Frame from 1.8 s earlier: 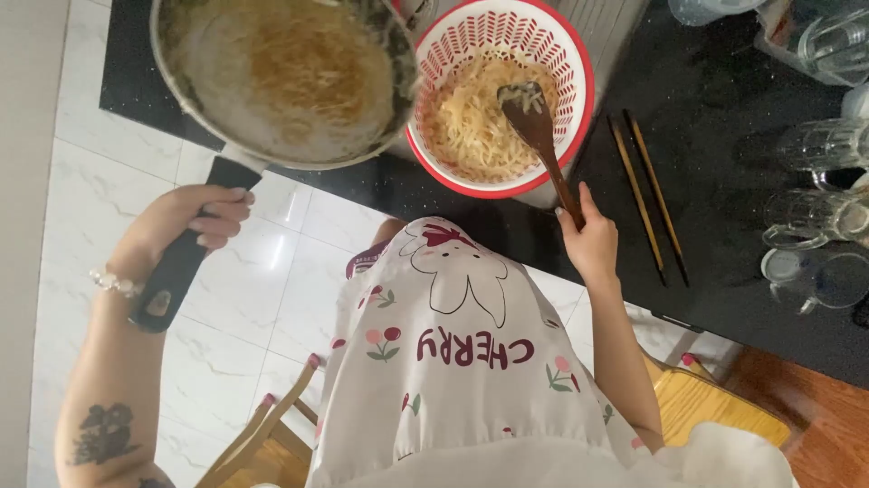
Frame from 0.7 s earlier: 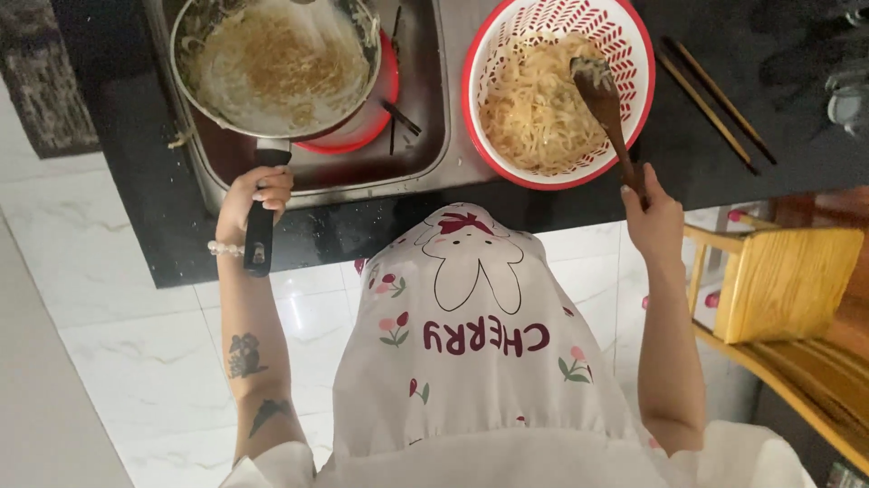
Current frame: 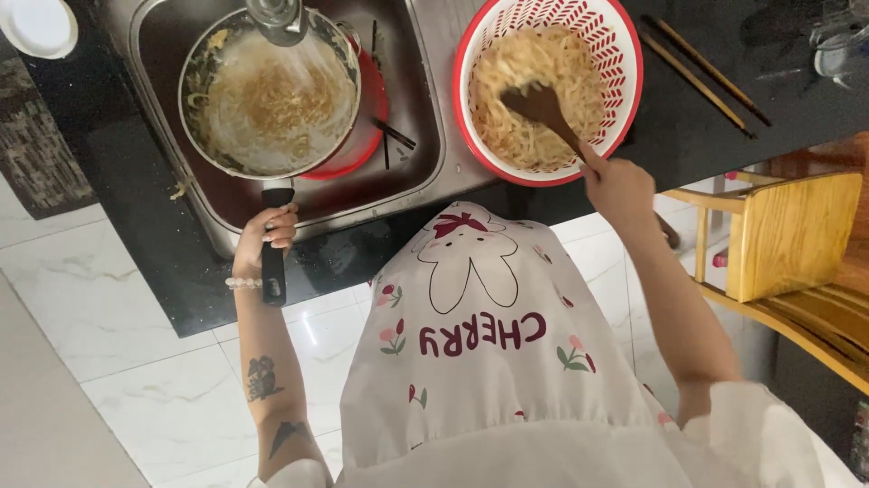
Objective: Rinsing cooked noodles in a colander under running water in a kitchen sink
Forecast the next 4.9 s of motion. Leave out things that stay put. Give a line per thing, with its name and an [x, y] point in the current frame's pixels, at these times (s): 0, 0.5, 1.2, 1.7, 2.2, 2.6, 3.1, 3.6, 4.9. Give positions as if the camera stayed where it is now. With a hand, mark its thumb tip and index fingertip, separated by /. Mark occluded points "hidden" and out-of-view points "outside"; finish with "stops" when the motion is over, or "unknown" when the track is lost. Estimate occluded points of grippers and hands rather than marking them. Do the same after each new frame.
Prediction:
frying pan with black handle: [270, 95] [259, 81] [238, 73] [244, 87] stops
red and white colander of noodles: [549, 87] [549, 87] [549, 87] [549, 87] [549, 87] [549, 87] [544, 79] [510, 90] [506, 77]
wooden spatula: [587, 157] [640, 178] [636, 147] [623, 161] [644, 182] [610, 115] [665, 119] [653, 136] [619, 171]
steel swivel faucet spout: [278, 16] [278, 16] [278, 16] [278, 16] [407, 49] [533, 1] [423, 46] [423, 46] [508, 40]
left hand: [284, 209]/[283, 208] [283, 197]/[277, 203] [264, 193]/[261, 203] [247, 111]/[183, 83] [427, 71]/[416, 29] [536, 25]/outside [477, 120]/[445, 100] [438, 136]/[415, 117] [482, 90]/[499, 34]
right hand: [588, 170]/[584, 151] [651, 195]/[643, 180] [641, 168]/[640, 144] [626, 176]/[623, 151] [651, 200]/[656, 171] [614, 123]/[603, 91] [671, 133]/[657, 111] [663, 149]/[646, 132] [638, 187]/[616, 166]

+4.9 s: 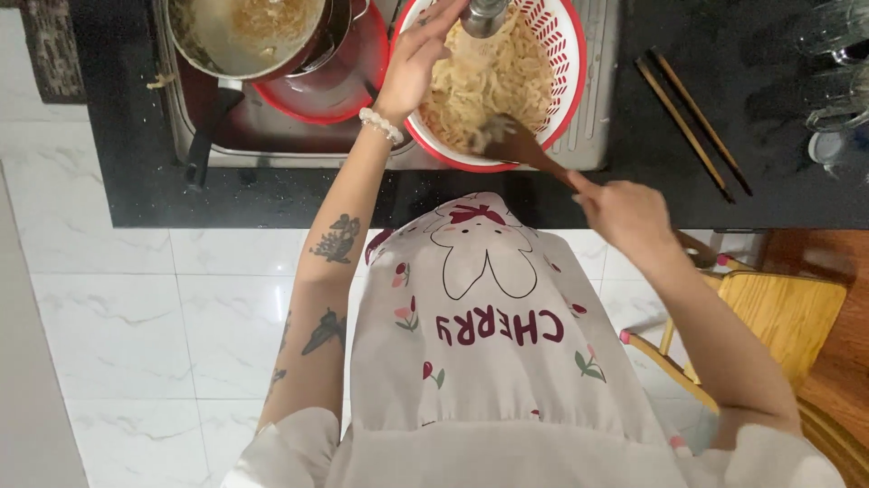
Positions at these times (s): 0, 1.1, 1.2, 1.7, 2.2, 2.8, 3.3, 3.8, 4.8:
wooden spatula: [570, 180] [561, 144] [554, 133] [538, 131] [519, 147] [534, 148] [479, 133] [372, 112] [371, 92]
steel swivel faucet spout: [485, 14] [443, 6] stops
left hand: [443, 48]/outside [405, 88]/[390, 41] [408, 90]/[393, 43] [404, 82]/[395, 51] [464, 59]/[419, 29] [458, 62]/[453, 60] [384, 46]/[384, 41] [333, 55]/[345, 52] [348, 4]/[352, 8]
right hand: [583, 199]/[570, 176] [575, 160]/[562, 147] [554, 143]/[550, 120] [544, 151]/[540, 126] [527, 175]/[528, 150] [542, 173]/[543, 149] [490, 160]/[488, 132] [423, 109]/[421, 87] [367, 109]/[379, 117]

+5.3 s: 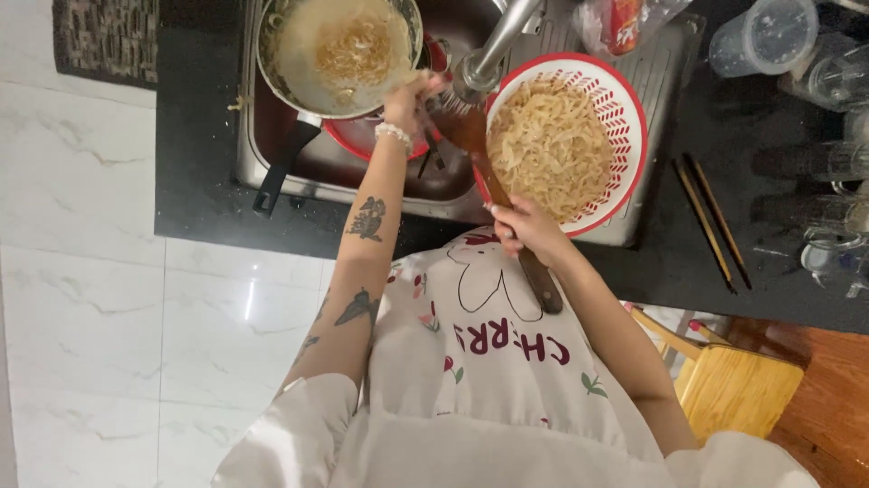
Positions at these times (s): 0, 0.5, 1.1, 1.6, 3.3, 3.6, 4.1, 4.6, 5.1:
wooden spatula: [494, 190] [477, 183] [489, 189] [501, 156] [520, 196] [505, 202] [430, 157] hidden hidden
left hand: [435, 76]/[435, 74] [434, 92]/[423, 95] [468, 105]/[433, 93] [406, 113]/[411, 98] [450, 103]/[444, 79] [431, 82]/[428, 77] [458, 95]/[453, 80] [463, 79]/[473, 65] [449, 92]/[448, 90]
right hand: [492, 208]/[498, 215] [472, 199]/[469, 191] [486, 207]/[482, 177] [492, 182]/[494, 189] [519, 226]/[528, 190] [511, 233]/[513, 197] [432, 189]/[426, 191] [382, 183]/[379, 178] [384, 188]/[383, 178]

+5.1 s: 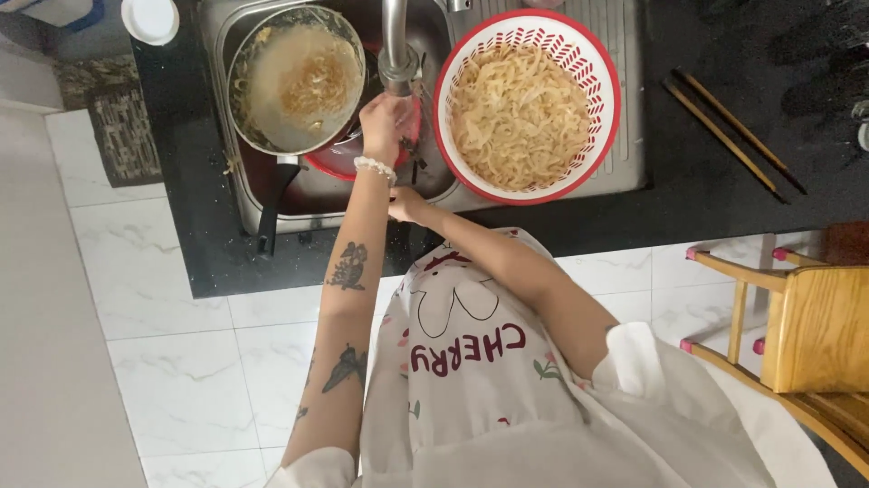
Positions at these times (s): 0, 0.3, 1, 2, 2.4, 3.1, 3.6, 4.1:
steel swivel faucet spout: [396, 60] [396, 60] [522, 54] stops
left hand: [401, 99]/[400, 98] [392, 111]/[385, 59] [488, 118]/[503, 63] stops
right hand: [376, 206]/[376, 197] [457, 188]/[448, 176] [481, 159]/[478, 113] [516, 163]/[499, 131] [521, 98]/[514, 97] [502, 156]/[492, 141] [521, 152]/[512, 120] [556, 181]/[541, 108]

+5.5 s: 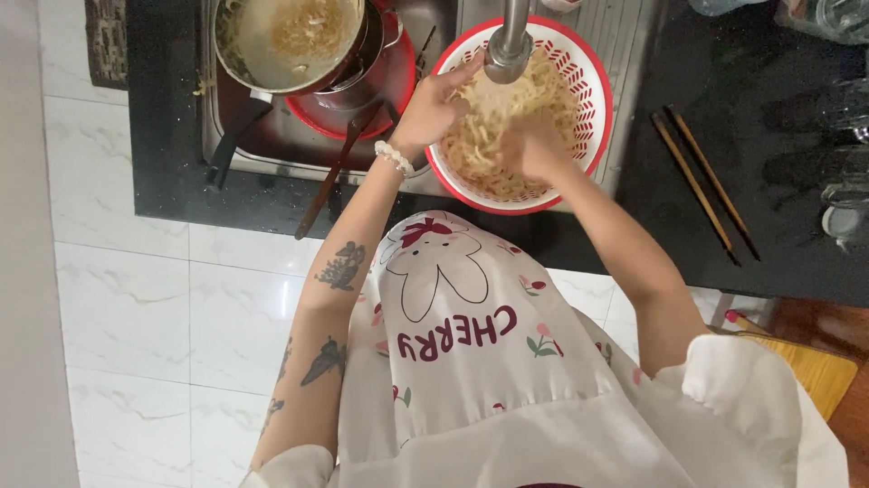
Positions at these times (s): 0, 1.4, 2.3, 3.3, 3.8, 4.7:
right hand: [503, 161]/[497, 148] [513, 95]/[517, 83] [513, 195]/[534, 117] [500, 135]/[511, 96] [468, 126]/[513, 68] [532, 124]/[531, 115]

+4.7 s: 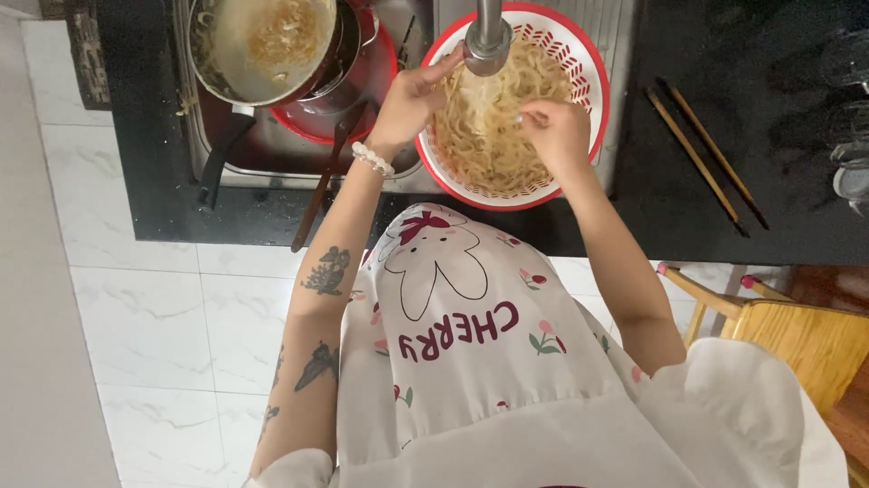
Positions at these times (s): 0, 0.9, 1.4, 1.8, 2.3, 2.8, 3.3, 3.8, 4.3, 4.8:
steel swivel faucet spout: [486, 43] [487, 38] [489, 43] [489, 42] [490, 43] [491, 45] [491, 41] [488, 41] [474, 44] [442, 37]
left hand: [441, 100]/[464, 51] [445, 99]/[469, 47] [446, 98]/[467, 48] [444, 102]/[468, 48] [449, 100]/[469, 48] [446, 100]/[468, 50] [445, 104]/[467, 49] [442, 104]/[465, 49] [432, 95]/[448, 52] [413, 78]/[417, 67]
right hand: [521, 115]/[519, 106] [712, 190]/[568, 146] [495, 152]/[514, 83] [510, 128]/[500, 89] [474, 172]/[468, 127] [518, 154]/[540, 85] [508, 113]/[547, 95] [453, 113]/[491, 70] [502, 138]/[478, 111] [443, 63]/[443, 59]

